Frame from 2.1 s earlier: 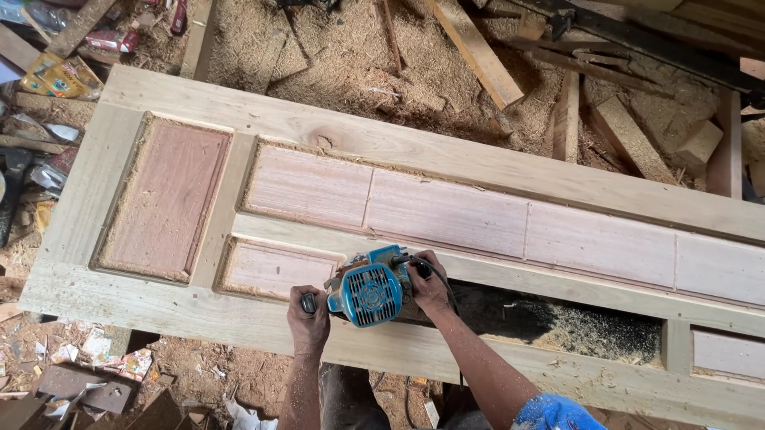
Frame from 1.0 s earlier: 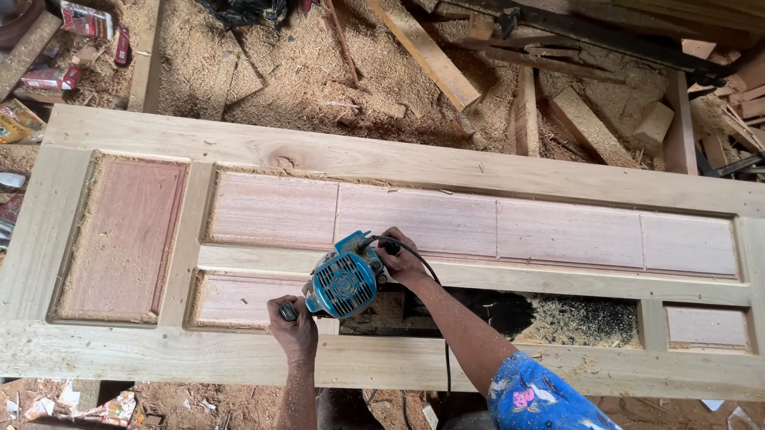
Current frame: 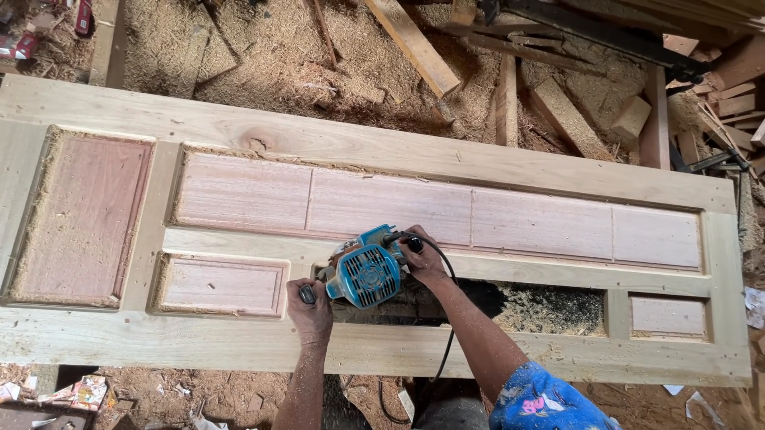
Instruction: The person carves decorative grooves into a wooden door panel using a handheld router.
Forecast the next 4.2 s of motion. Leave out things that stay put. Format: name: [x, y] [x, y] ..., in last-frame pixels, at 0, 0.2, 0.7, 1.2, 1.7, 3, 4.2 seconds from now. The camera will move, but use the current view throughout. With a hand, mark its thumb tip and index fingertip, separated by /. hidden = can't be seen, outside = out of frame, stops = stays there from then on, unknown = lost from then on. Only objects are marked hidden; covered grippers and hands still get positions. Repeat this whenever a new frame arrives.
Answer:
blue handheld router: [368, 274] [379, 276] [407, 278] [433, 283] [457, 287] [521, 296] [577, 298]
left hand: [318, 283]/[313, 286] [328, 283]/[322, 285] [354, 279]/[350, 280] [381, 279]/[377, 279] [407, 279]/[402, 279] [473, 277]/[468, 275] [533, 274]/[528, 272]
right hand: [398, 244]/[401, 241] [408, 246]/[412, 243] [437, 253]/[439, 249] [462, 259]/[465, 254] [489, 264]/[491, 259] [553, 281]/[556, 277] [617, 291]/[621, 288]

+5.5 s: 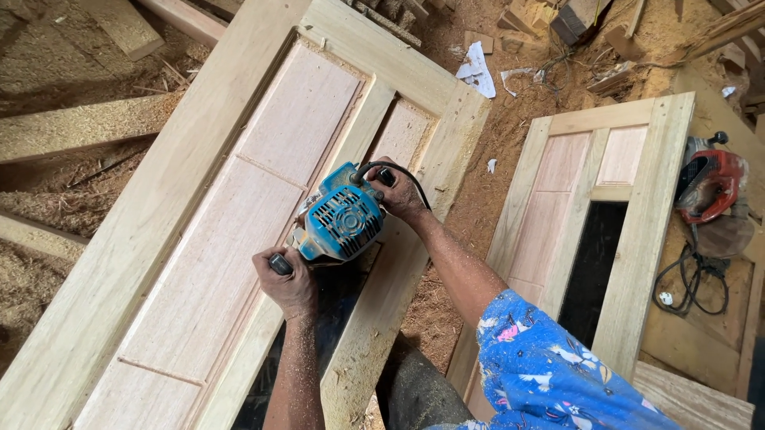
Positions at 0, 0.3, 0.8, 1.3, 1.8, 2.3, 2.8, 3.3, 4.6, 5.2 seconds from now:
blue handheld router: [343, 221] [346, 214] [343, 216] [363, 224] [388, 235] [400, 242] [401, 243] [384, 268] [338, 355] [329, 382]
left hand: [287, 246]/[281, 247] [287, 238]/[282, 240] [285, 230]/[277, 232] [301, 238]/[295, 239] [327, 242]/[322, 243] [340, 248]/[334, 248] [340, 253]/[335, 251] [327, 283]/[321, 281] [281, 376]/[276, 381] [269, 410]/[262, 410]
right hand: [368, 182]/[368, 176] [373, 178]/[375, 174] [377, 185]/[377, 183] [400, 197]/[398, 193] [419, 208]/[419, 203] [431, 217]/[431, 211] [431, 222]/[431, 215] [418, 244]/[421, 236] [377, 314]/[382, 315] [363, 332]/[365, 330]

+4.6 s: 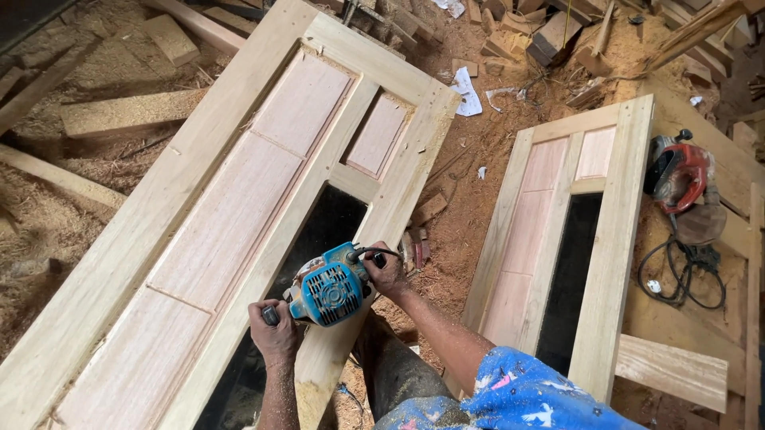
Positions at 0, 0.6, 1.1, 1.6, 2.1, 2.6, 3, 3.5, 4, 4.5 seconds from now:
blue handheld router: [330, 290] [322, 319] [310, 346] [299, 370] [288, 396] [277, 422] outside outside outside outside
left hand: [280, 304]/[276, 308] [269, 335]/[263, 337] [256, 367]/[250, 367] [243, 396]/[238, 398] [230, 429]/outside outside outside outside outside outside
right hand: [364, 258]/[368, 259] [354, 280]/[355, 277] [341, 303]/[343, 300] [328, 324]/[329, 321] [317, 344]/[317, 343] [306, 366]/[305, 363] [296, 385]/[296, 381] [279, 407]/[280, 401] outside/[259, 429] outside

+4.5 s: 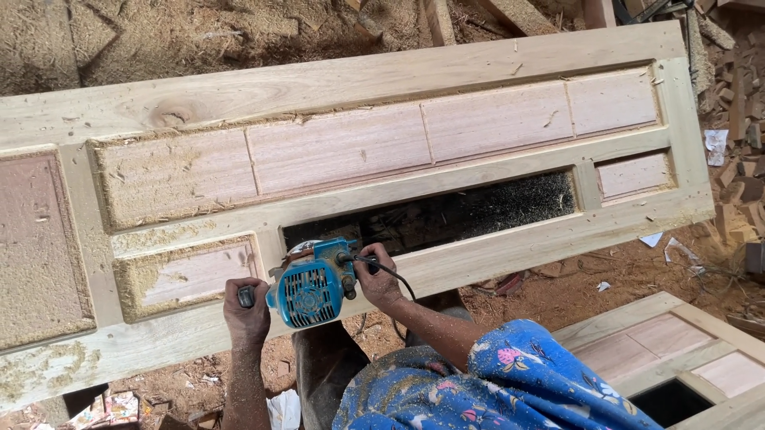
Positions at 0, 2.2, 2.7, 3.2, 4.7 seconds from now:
blue handheld router: [308, 293] [287, 208] [442, 242] [618, 202] [615, 169]
right hand: [357, 262]/[361, 259] [311, 210]/[314, 205] [491, 231]/[496, 228] [660, 199]/[664, 199] [650, 162]/[652, 166]

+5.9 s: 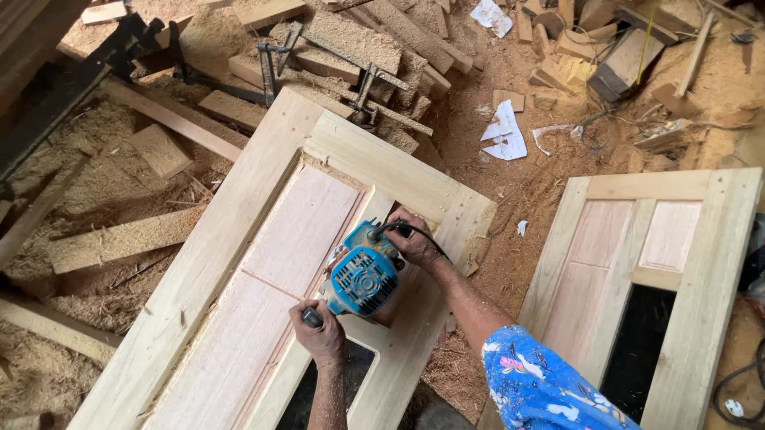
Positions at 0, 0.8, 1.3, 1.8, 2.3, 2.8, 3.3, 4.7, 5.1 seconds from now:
blue handheld router: [362, 277] [391, 227] [399, 207] [407, 195] [407, 193] [443, 211] [456, 219] [419, 275] [413, 294]
left hand: [320, 301]/[316, 304] [346, 249]/[341, 252] [351, 228]/[346, 229] [357, 217]/[353, 217] [358, 216]/[354, 214] [388, 224]/[383, 223] [402, 230]/[397, 229] [373, 285]/[366, 285] [366, 306]/[359, 306]
right hand: [385, 229]/[390, 227] [415, 187]/[416, 185] [424, 172]/[426, 168] [431, 164]/[433, 160] [437, 166]/[438, 161] [467, 185]/[467, 180] [479, 196]/[482, 190] [454, 249]/[457, 244] [447, 264]/[450, 262]

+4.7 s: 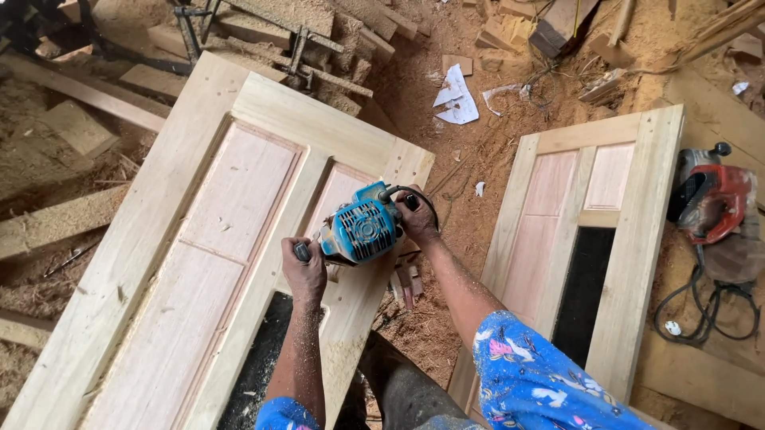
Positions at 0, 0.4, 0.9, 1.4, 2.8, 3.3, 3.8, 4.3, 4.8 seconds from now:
blue handheld router: [362, 229] [357, 248] [347, 276] [346, 285] [281, 272] [295, 256] [351, 211] outside outside
left hand: [315, 242]/[308, 243] [310, 263]/[303, 264] [299, 288]/[293, 290] [297, 300]/[291, 302] [238, 284]/[232, 289] [249, 269]/[245, 273] [293, 247]/[285, 247] outside outside
right hand: [397, 202]/[399, 197] [390, 217]/[392, 214] [377, 238]/[381, 235] [373, 246]/[377, 244] [322, 228]/[326, 228] [328, 210]/[333, 210] [380, 191]/[378, 175] [324, 376]/[307, 361] outside

